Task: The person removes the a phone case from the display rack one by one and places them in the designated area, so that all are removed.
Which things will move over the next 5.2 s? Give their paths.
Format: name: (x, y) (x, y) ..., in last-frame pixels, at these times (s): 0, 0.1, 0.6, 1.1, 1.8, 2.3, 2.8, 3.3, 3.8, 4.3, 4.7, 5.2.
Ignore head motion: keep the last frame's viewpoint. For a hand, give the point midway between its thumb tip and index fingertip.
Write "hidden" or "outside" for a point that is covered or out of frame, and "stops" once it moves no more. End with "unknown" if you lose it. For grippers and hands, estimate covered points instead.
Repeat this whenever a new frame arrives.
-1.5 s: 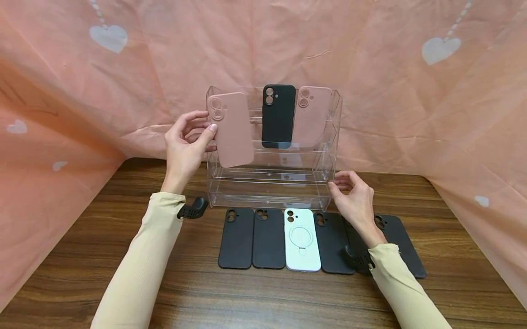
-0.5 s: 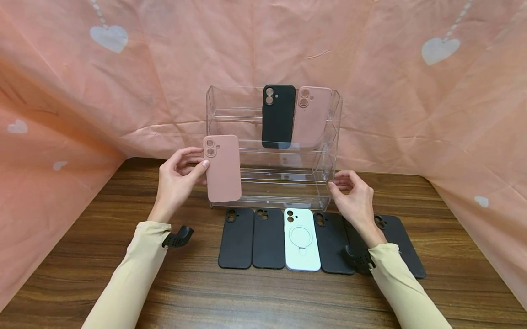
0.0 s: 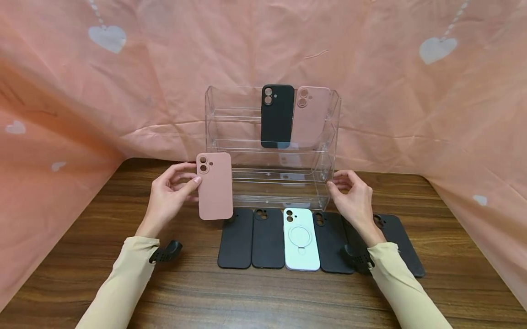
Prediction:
pink phone case: (215, 186) (214, 190) (205, 208) (202, 224) (201, 235) (203, 237) stops
left hand: (204, 173) (203, 175) (197, 190) (197, 204) (197, 216) (202, 219) (203, 219) (207, 201) (219, 182) (240, 161) (251, 144) (261, 128)

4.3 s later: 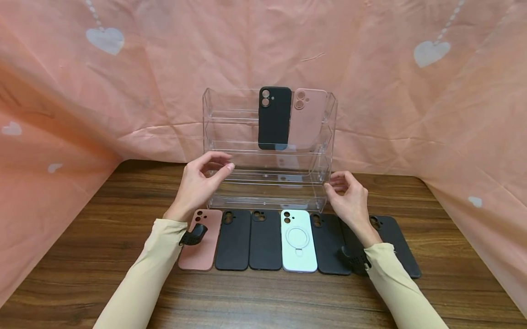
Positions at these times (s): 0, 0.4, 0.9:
left hand: (237, 162) (249, 146) (259, 130)

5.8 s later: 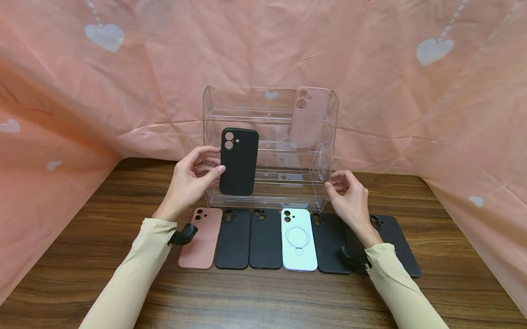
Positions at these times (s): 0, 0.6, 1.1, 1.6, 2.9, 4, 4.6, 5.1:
black phone case: (239, 162) (224, 177) (205, 190) (193, 198) (167, 224) (169, 235) (170, 236) (173, 239)
left hand: (227, 160) (212, 174) (194, 186) (182, 195) (159, 216) (168, 226) (169, 223) (187, 203)

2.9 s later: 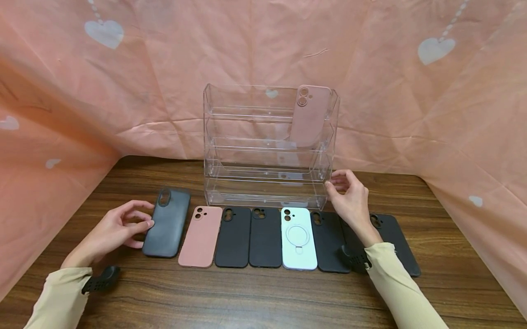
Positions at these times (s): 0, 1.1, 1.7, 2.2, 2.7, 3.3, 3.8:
black phone case: (167, 223) (169, 234) (170, 235) (173, 238) stops
left hand: (159, 215) (168, 225) (169, 222) (187, 202) (200, 188) (220, 171) unknown

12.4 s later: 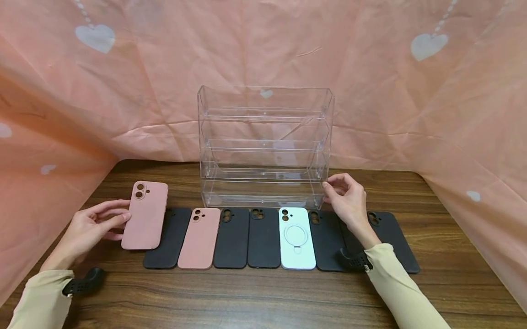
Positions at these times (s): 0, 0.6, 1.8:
pink phone case: (145, 216) (130, 228) hidden
left hand: (136, 210) (122, 219) unknown

